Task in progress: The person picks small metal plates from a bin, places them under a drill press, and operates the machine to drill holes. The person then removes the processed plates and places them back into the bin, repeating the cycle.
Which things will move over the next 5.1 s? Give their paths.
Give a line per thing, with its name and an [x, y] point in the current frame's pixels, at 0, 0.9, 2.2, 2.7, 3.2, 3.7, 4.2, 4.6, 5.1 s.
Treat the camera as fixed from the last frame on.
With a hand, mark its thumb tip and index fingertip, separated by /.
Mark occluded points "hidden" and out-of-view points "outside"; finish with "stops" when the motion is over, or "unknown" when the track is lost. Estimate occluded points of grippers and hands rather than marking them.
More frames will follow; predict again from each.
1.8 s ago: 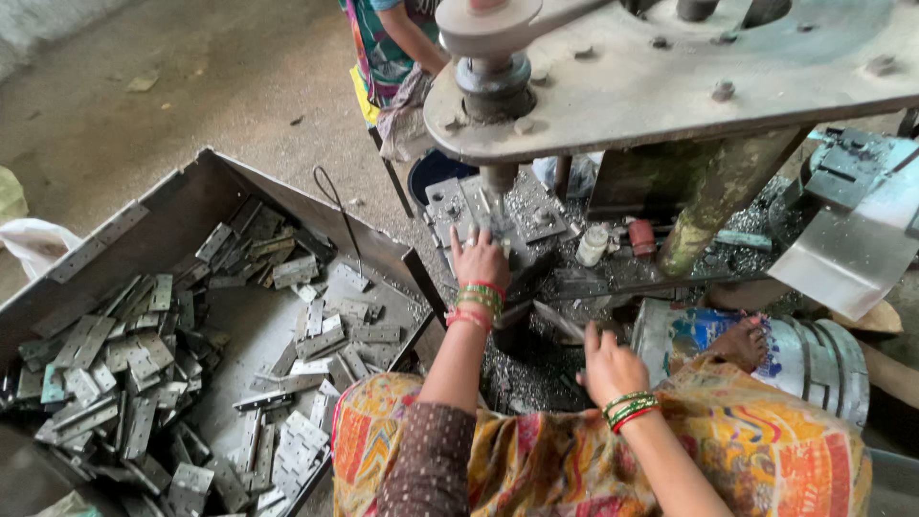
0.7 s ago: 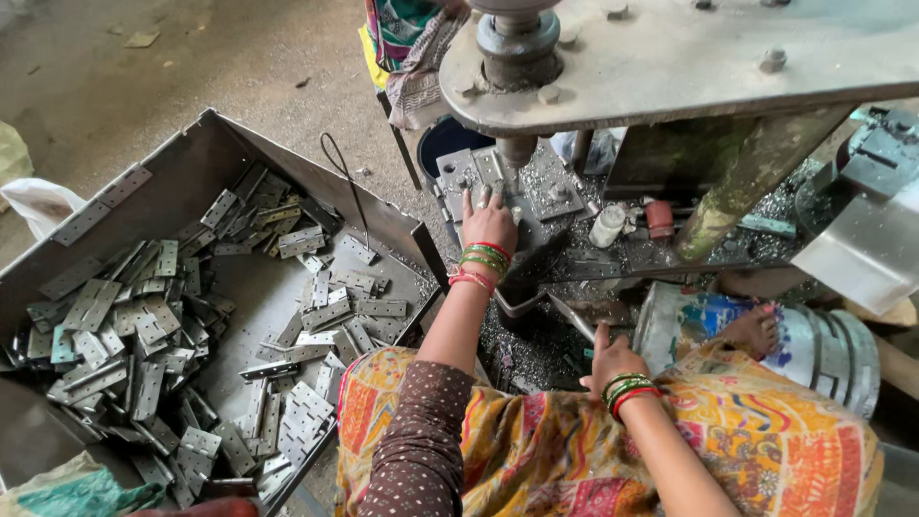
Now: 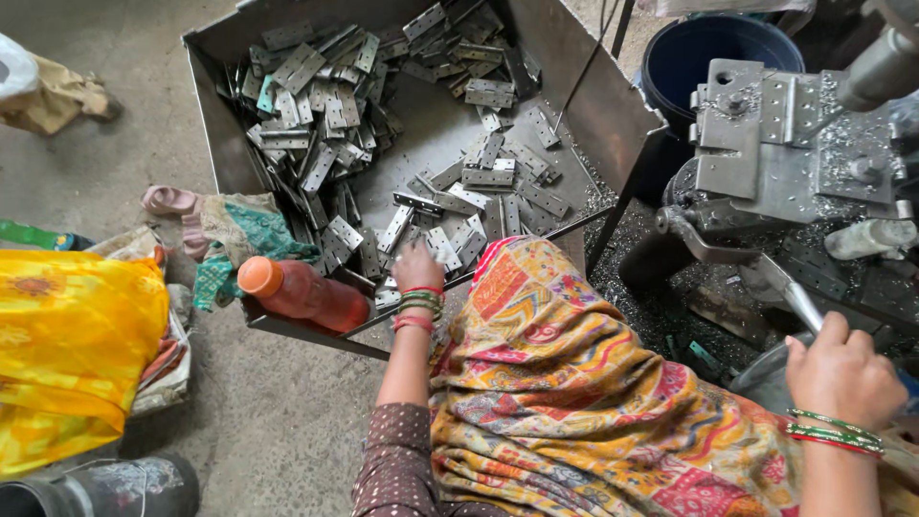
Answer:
drill press feed lever: [797, 299] [794, 304] [746, 319] [755, 314] [752, 325] [760, 314] [783, 301] stops
metal hinge plate: hidden [416, 235] [778, 155] [778, 124] [787, 129] [781, 119] [773, 166] [805, 177] [744, 154]
left hand: [438, 261]/[424, 245] [423, 245]/[409, 228] [753, 207]/[741, 189] [755, 176]/[748, 169] [739, 180]/[739, 168] [739, 169]/[746, 149] [720, 222]/[728, 210] [759, 195]/[762, 179] [709, 202]/[709, 162]
right hand: [796, 348]/[835, 354] [776, 349]/[823, 337] [713, 383]/[774, 337] [728, 373]/[794, 328] [722, 376]/[784, 336] [731, 374]/[796, 325] [759, 351]/[812, 316] stops

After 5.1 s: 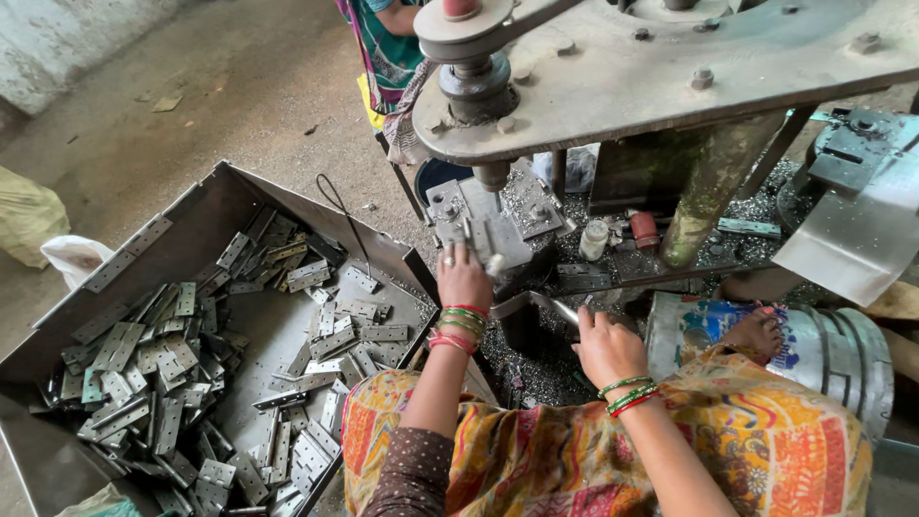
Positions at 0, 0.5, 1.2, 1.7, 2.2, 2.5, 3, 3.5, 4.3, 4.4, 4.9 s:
drill press feed lever: [561, 309] [567, 328] [565, 320] [567, 315] [568, 318] [571, 311] [553, 296] [562, 291] stops
metal hinge plate: [470, 234] [487, 228] [483, 211] [480, 196] stops
left hand: [483, 269]/[466, 244] [506, 255]/[495, 238] [499, 240]/[496, 241] [493, 235]/[490, 235] [490, 225]/[488, 220] [513, 327]/[490, 292] [504, 404]/[492, 335] [485, 389]/[530, 339] [520, 398]/[495, 336] [513, 406]/[486, 344] [517, 468]/[466, 399]
right hand: [576, 348]/[585, 311] [581, 381]/[596, 322] [580, 387]/[592, 319] [581, 382]/[594, 317] [584, 386]/[595, 320] [579, 354]/[586, 314] [543, 342]/[547, 322] [553, 370]/[560, 341] [566, 405]/[553, 374] [565, 438]/[542, 399] outside/[538, 470]

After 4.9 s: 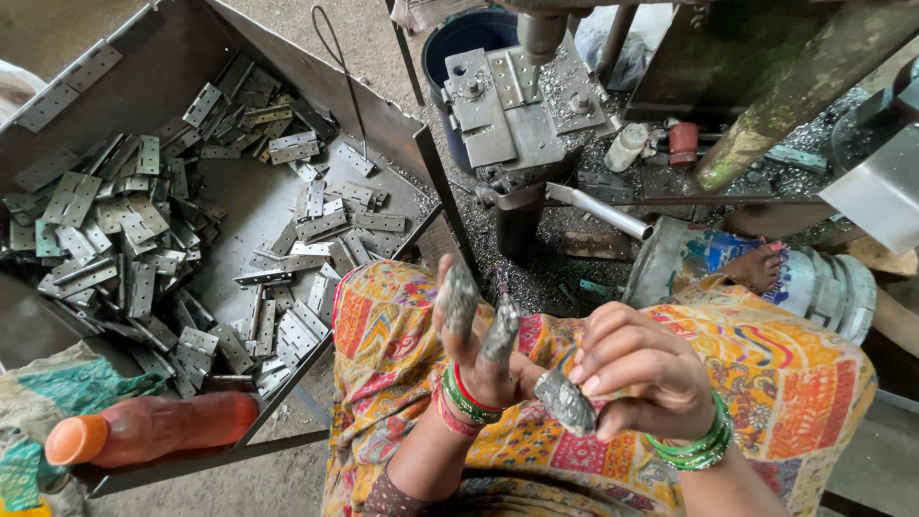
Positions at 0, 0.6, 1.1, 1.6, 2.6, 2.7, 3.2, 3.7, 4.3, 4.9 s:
drill press feed lever: [596, 208] [596, 208] [596, 208] [596, 208] [596, 208] [596, 208] [596, 208] [602, 199] [597, 204] [586, 227]
metal hinge plate: hidden hidden hidden hidden hidden hidden hidden hidden [260, 307] [413, 124]
left hand: [557, 383]/[512, 304] [581, 362]/[537, 259] [597, 342]/[540, 241] [584, 345]/[551, 298] [583, 340]/[587, 308] [577, 341]/[584, 302] [513, 333]/[513, 308] [249, 307]/[239, 292] [257, 319]/[259, 320] [424, 160]/[418, 147]
right hand: [604, 445]/[593, 387] [574, 442]/[570, 395] [589, 410]/[588, 358] [598, 374]/[597, 328] [614, 341]/[610, 315] [616, 342]/[611, 315] [589, 313]/[588, 296] [637, 227]/[660, 215] [628, 232]/[654, 219] [605, 267]/[630, 266]

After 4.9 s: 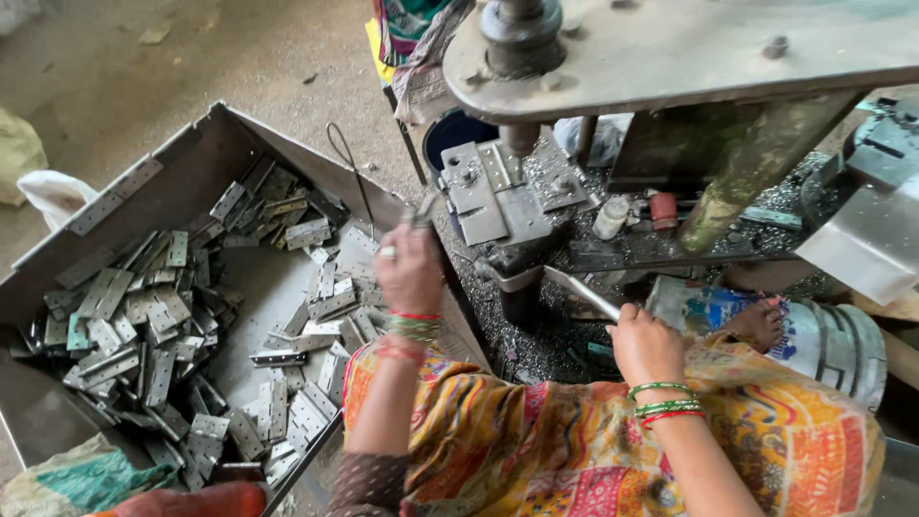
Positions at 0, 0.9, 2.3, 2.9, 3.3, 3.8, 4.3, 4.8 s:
drill press feed lever: [583, 292] [588, 295] [583, 311] [579, 316] [578, 299] [579, 296] stops
metal hinge plate: [419, 211] [509, 197] [513, 204] [510, 202] [507, 195] [508, 188] [504, 184] [506, 195]
left hand: [430, 241]/[424, 231] [527, 221]/[525, 218] [531, 237]/[516, 224] [527, 228]/[511, 219] [523, 227]/[515, 226] [516, 215]/[509, 219] [516, 217]/[511, 224] [519, 227]/[514, 229]
right hand: [606, 327]/[630, 326] [612, 327]/[629, 322] [617, 339]/[627, 331] [596, 372]/[616, 340] [600, 353]/[619, 329] [604, 346]/[619, 325] [603, 347]/[616, 316] [595, 339]/[611, 299]

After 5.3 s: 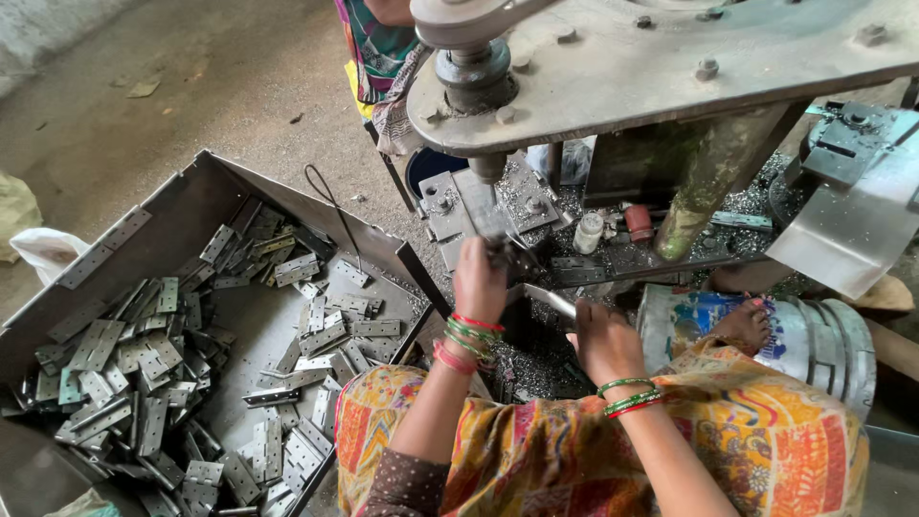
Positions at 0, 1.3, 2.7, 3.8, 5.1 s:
drill press feed lever: [556, 302] [562, 322] [556, 303] [578, 291] [573, 302]
metal hinge plate: [495, 241] [486, 217] [476, 195] stops
left hand: [498, 249]/[495, 242] [511, 243]/[489, 235] [494, 225]/[488, 228] [327, 432]/[300, 414] [335, 407]/[334, 392]
right hand: [572, 336]/[582, 308] [578, 385]/[592, 324] [574, 357]/[585, 305] [600, 334]/[615, 308] [591, 344]/[600, 304]

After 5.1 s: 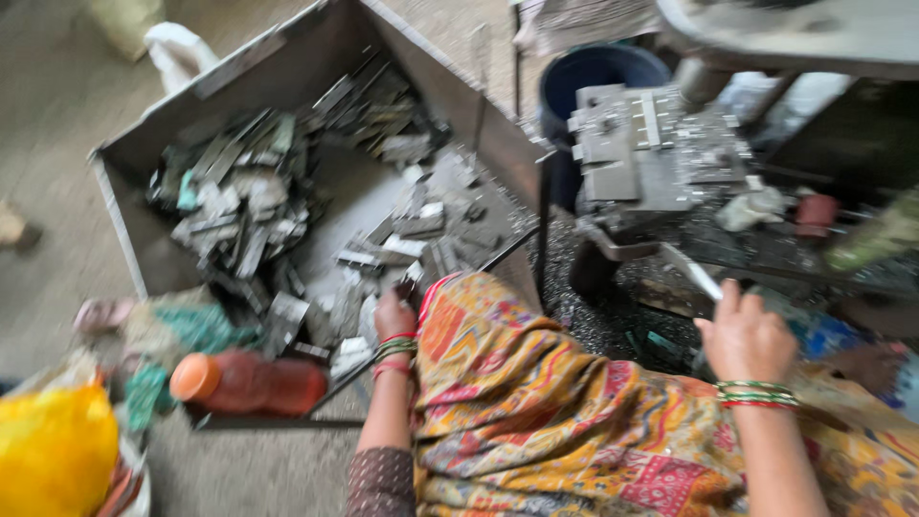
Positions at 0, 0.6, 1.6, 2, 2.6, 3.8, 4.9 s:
drill press feed lever: [696, 273] [687, 273] [669, 290] [671, 284] [670, 285] [685, 282] [687, 280]
metal hinge plate: [405, 289] [623, 178] [627, 163] [627, 164] [626, 145] [645, 208] [609, 175]
left hand: [398, 299]/[400, 286] [621, 209]/[622, 178] [640, 195]/[625, 181] [643, 197]/[617, 198] [626, 184]/[615, 177] [650, 237]/[645, 224] [611, 211]/[585, 173]
right hand: [699, 323]/[730, 285] [687, 319]/[719, 286] [673, 345]/[704, 300] [679, 336]/[707, 294] [661, 345]/[701, 302] [698, 323]/[718, 285] [690, 322]/[715, 291]

